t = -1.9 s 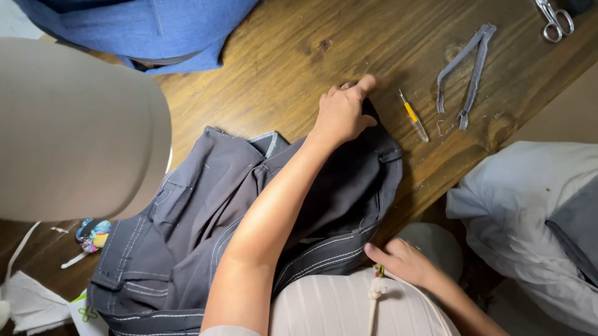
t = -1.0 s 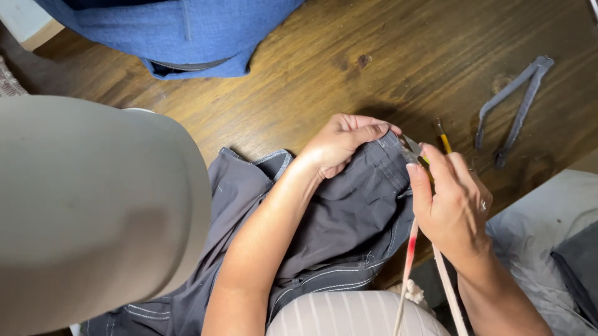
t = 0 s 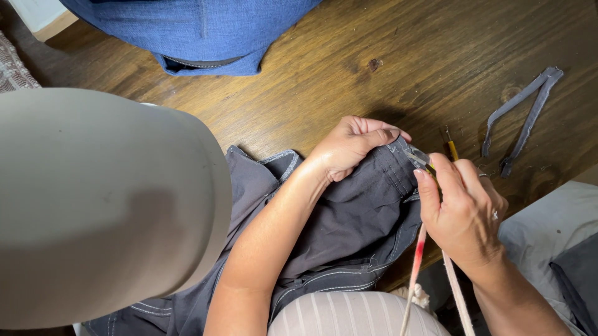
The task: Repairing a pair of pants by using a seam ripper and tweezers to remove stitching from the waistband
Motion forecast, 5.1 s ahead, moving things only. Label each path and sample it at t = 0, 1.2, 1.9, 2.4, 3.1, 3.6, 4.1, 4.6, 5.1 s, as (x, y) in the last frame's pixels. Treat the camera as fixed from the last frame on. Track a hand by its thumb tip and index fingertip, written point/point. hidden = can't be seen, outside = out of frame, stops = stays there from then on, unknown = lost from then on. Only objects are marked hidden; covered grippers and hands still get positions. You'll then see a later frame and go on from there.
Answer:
dark gray pants with white stitching: (301, 238) (288, 236) (260, 257) (261, 256) (258, 258) (253, 261) (253, 263) (257, 260) (262, 255)
yellow-green thread snips on a cord: (428, 168) (465, 230) (384, 267) stops
left hand: (396, 135)/(409, 138) (383, 143)/(374, 124) (268, 224)/(266, 176) (262, 221)/(249, 183) (275, 176)/(281, 165) (273, 192)/(278, 170) (262, 211)/(263, 171) (271, 194)/(269, 173) (276, 189)/(272, 172)
right hand: (421, 171)/(433, 156) (456, 233)/(465, 220) (315, 180)/(314, 172) (325, 167)/(328, 168) (278, 200)/(276, 193) (279, 198)/(280, 196) unknown

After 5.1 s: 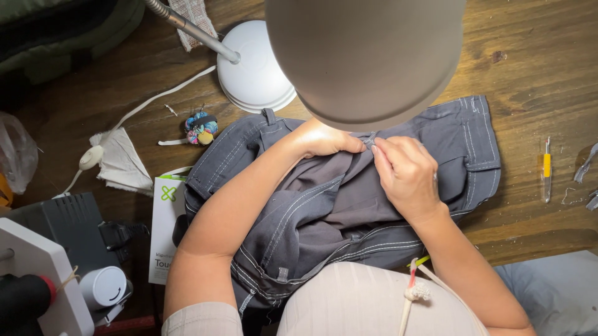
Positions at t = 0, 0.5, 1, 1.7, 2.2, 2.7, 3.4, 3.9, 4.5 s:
dark gray pants with white stitching: (334, 198) (333, 199) (333, 199) (332, 199) (334, 200) (324, 200) (298, 227) (299, 222) (314, 210)
left hand: (363, 145)/(359, 131) (354, 136)/(357, 125) (360, 132)/(363, 118) (372, 142)/(366, 126) (365, 133)/(367, 125) (373, 148)/(384, 131) (362, 135)/(362, 144) (370, 163)/(375, 134) (410, 175)/(406, 149)
right hand: (378, 145)/(377, 143) (389, 143)/(389, 144) (370, 143)/(369, 139) (389, 149)/(386, 148) (385, 146)/(386, 148) unknown

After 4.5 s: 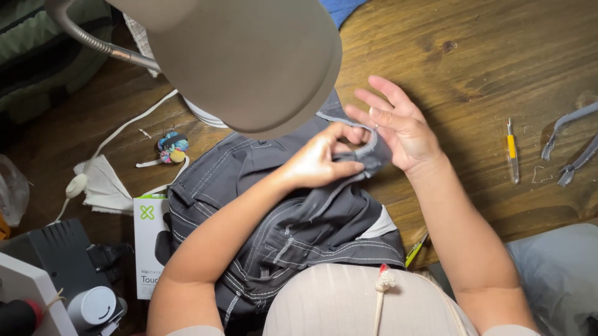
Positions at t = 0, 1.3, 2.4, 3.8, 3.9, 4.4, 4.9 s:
dark gray pants with white stitching: (278, 213) (287, 219) (290, 220) (284, 221) stops
left hand: (366, 170)/(361, 144) (349, 158)/(357, 151) (350, 152)/(356, 146) (335, 138)/(341, 143) (338, 139)/(344, 139) (340, 153)/(342, 131) (343, 153)/(341, 136)
right hand: (372, 110)/(375, 81) (359, 158)/(363, 151) (367, 144)/(375, 148) (335, 163)/(357, 151) (337, 161)/(355, 152) (350, 154)/(351, 151) (361, 156)/(358, 156)

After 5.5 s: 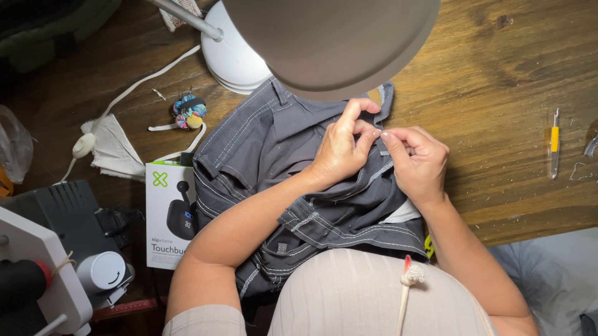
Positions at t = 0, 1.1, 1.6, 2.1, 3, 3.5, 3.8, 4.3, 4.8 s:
yellow-green thread snips on a cord: (429, 246) (429, 246) (429, 246) (429, 246) (416, 177) (409, 167) (406, 168) (449, 231) (433, 158)
left hand: (375, 132)/(378, 112) (384, 141)/(391, 124) (382, 140)/(388, 126) (391, 150)/(384, 138) (383, 151)/(387, 125) (386, 146)/(390, 118) (384, 147)/(388, 120) (384, 147)/(388, 124) (388, 147)/(393, 121)

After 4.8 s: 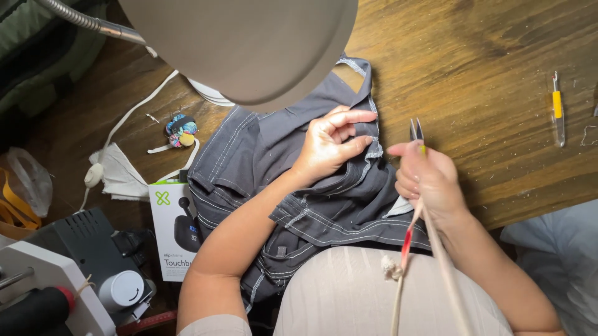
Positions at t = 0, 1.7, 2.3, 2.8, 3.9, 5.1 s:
dark gray pants with white stitching: (297, 198) (306, 196) (303, 200) (302, 198) (289, 209) (288, 205)
yellow-green thread snips on a cord: (419, 145) (583, 321) (414, 149) (411, 136) (334, 176) (358, 154)
left hand: (372, 140)/(373, 113) (368, 146)/(360, 93) (356, 131)/(353, 103) (379, 121)/(387, 115) (349, 131)/(351, 125) (357, 139)/(357, 131)
right hand: (407, 143)/(389, 149) outside/(583, 276) (385, 139)/(393, 144) (388, 132)/(394, 140) (336, 160)/(333, 159) (371, 135)/(370, 138)

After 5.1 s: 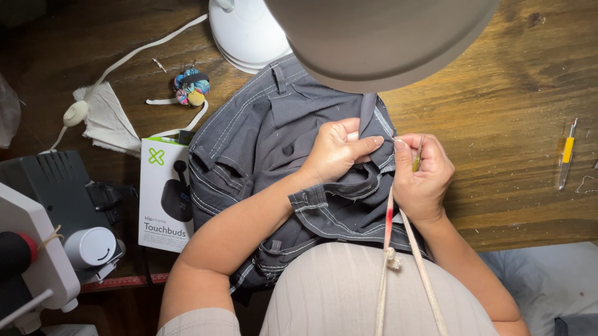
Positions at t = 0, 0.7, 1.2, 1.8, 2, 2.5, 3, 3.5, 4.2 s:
dark gray pants with white stitching: (294, 191) (295, 192) (294, 189) (295, 189) (296, 190) (296, 191) (299, 189) (306, 198) (294, 194)
yellow-green thread snips on a cord: (417, 159) (433, 145) (413, 167) (404, 163) (403, 162) (424, 185) (441, 205) stops
left hand: (382, 140)/(383, 131) (368, 122)/(375, 121) (363, 119)/(370, 118) (365, 119)/(372, 116) (365, 118)/(372, 116) (366, 120)/(372, 118) (365, 124)/(371, 124) (361, 117)/(387, 82) (353, 86)/(349, 90)
right hand: (402, 139)/(400, 142) (412, 135)/(406, 143) (409, 166)/(409, 154) (389, 161)/(393, 157) (389, 160)/(394, 158) (392, 171)/(411, 148) (414, 119)/(408, 128) (368, 126)/(362, 140) (335, 172)/(336, 168)

